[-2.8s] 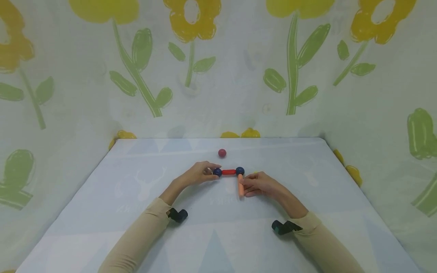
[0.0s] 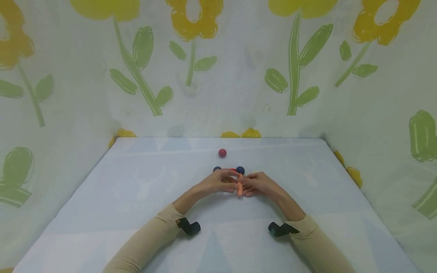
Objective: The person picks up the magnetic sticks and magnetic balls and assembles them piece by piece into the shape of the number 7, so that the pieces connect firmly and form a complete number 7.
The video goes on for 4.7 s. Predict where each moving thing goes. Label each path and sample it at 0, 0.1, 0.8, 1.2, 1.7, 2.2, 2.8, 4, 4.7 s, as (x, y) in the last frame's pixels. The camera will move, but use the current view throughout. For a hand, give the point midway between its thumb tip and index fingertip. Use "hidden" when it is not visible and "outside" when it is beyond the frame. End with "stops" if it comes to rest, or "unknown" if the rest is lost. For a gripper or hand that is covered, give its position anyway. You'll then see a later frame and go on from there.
right hand: (238, 182) (239, 182) (239, 182) (239, 183) (239, 184) (248, 180) (257, 173) (258, 176) (257, 178)

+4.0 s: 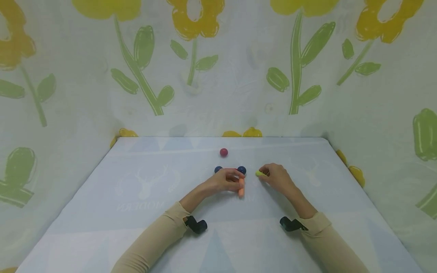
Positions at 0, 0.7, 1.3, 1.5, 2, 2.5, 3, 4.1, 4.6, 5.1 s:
yellow-green magnetic stick: (261, 174) (261, 176) (258, 181) (256, 184) (254, 189) (249, 196) (247, 202) (243, 206) (246, 204) (246, 202)
right hand: (259, 175) (259, 177) (255, 182) (253, 184) (249, 186) (246, 194) (243, 200) (240, 204) (242, 202) (243, 197)

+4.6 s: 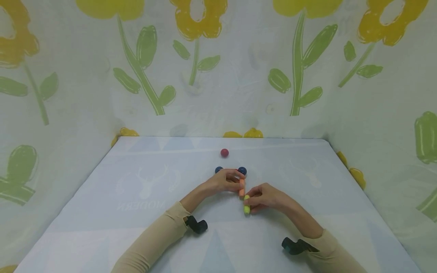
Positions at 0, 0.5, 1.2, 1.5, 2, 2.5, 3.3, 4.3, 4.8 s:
yellow-green magnetic stick: (247, 205) (247, 203) (247, 200) (247, 203) (244, 204) (244, 204) (241, 197) stops
left hand: (242, 184) (242, 184) (242, 184) (243, 184) (242, 184) (242, 183) (242, 182) (238, 178) (228, 176)
right hand: (243, 202) (244, 198) (245, 199) (244, 204) (242, 207) (241, 206) (238, 198) (238, 189) (239, 189)

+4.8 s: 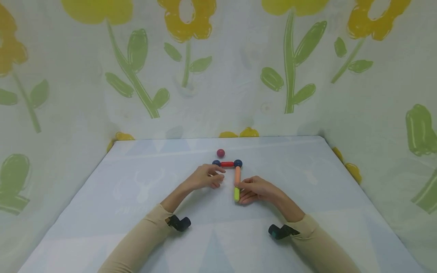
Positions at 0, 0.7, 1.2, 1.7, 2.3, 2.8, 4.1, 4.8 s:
red magnetic ball: (221, 153) (221, 153) (221, 153) (221, 153) (220, 153) (220, 153) (218, 161) (223, 181)
left hand: (223, 176) (213, 155) (218, 151) (220, 153) (220, 154) (220, 154) (226, 166) (225, 184)

